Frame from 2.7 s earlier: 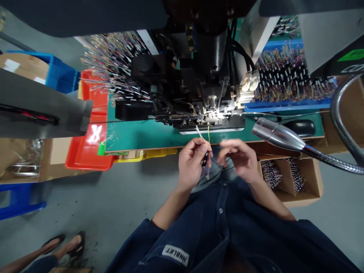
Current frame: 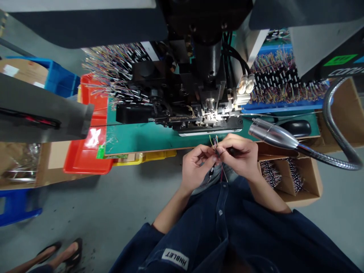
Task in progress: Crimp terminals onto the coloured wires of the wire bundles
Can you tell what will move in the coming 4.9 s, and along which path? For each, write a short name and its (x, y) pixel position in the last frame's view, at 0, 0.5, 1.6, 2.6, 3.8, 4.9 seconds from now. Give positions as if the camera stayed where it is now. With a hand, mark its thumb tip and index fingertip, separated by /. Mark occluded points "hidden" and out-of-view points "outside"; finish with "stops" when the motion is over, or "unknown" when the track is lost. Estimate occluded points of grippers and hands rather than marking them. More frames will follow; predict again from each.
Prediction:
coloured wire bundle with black sleeve: (216, 158) (216, 154) (210, 153) (207, 144) (206, 141) (206, 139)
left hand: (218, 155)/(213, 158) (218, 154)/(212, 158) (215, 148)/(209, 152) (207, 139)/(204, 141) stops
right hand: (215, 149)/(212, 153) (213, 154)/(208, 156) (216, 137)/(208, 136) (205, 133)/(201, 136) (205, 127)/(203, 133) (205, 126)/(205, 137)

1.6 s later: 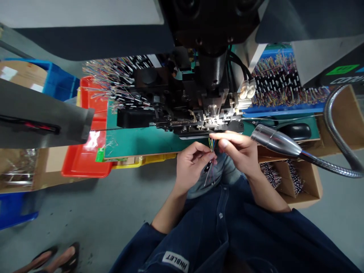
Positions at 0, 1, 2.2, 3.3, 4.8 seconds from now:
coloured wire bundle with black sleeve: (211, 157) (208, 148) (207, 145) stops
left hand: (216, 153)/(210, 155) (208, 143)/(205, 145) (208, 141)/(206, 143) stops
right hand: (218, 141)/(210, 140) (206, 138)/(203, 140) (207, 131)/(204, 137) (206, 131)/(206, 141) (211, 127)/(205, 137)

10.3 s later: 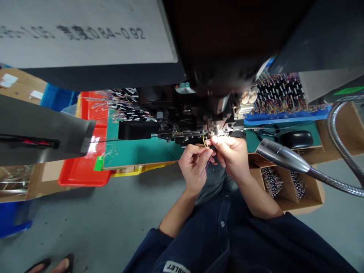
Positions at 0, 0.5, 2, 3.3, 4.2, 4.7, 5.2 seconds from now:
coloured wire bundle with black sleeve: (209, 151) (210, 152) (213, 153) (220, 157) hidden hidden hidden
left hand: (209, 149)/(206, 153) (209, 150)/(206, 154) (213, 149)/(207, 150) (221, 156)/(214, 157) (230, 172)/(229, 173) (180, 151)/(178, 147) (152, 136)/(153, 135)
right hand: (210, 137)/(205, 146) (211, 138)/(208, 150) (212, 136)/(208, 144) (210, 174)/(212, 168) unknown

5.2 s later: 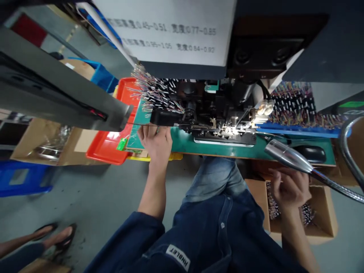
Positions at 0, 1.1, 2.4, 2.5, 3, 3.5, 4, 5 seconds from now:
coloured wire bundle with black sleeve: hidden (221, 171) (212, 172) (214, 166) (222, 172) (225, 165) stops
left hand: (170, 128)/(171, 128) (216, 163)/(220, 162) (214, 154)/(212, 160) (217, 155)/(214, 162) (228, 167)/(223, 164) (228, 165)/(223, 164) (228, 164)/(222, 166) (231, 164)/(221, 164)

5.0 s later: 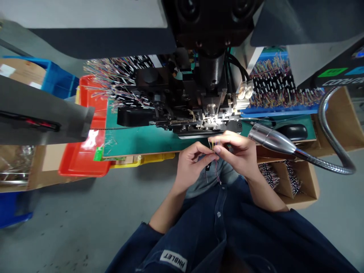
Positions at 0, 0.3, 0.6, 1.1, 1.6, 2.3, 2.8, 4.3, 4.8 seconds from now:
coloured wire bundle with black sleeve: (213, 155) (211, 152) (207, 154) (207, 154) (207, 146) (208, 143) (208, 143) (205, 143) (204, 142)
left hand: (220, 156)/(210, 156) (216, 151)/(208, 154) (218, 151)/(205, 155) (214, 150)/(206, 151) (208, 142)/(205, 144) (208, 140)/(206, 141) (208, 139)/(205, 140) (204, 139)/(200, 140) (205, 138)/(202, 141)
right hand: (213, 148)/(209, 144) (213, 145)/(207, 147) (209, 145)/(204, 150) (210, 144)/(201, 147) (208, 136)/(203, 138) (210, 129)/(206, 136) (209, 127)/(207, 138) (208, 125)/(203, 132) (206, 128)/(202, 131)

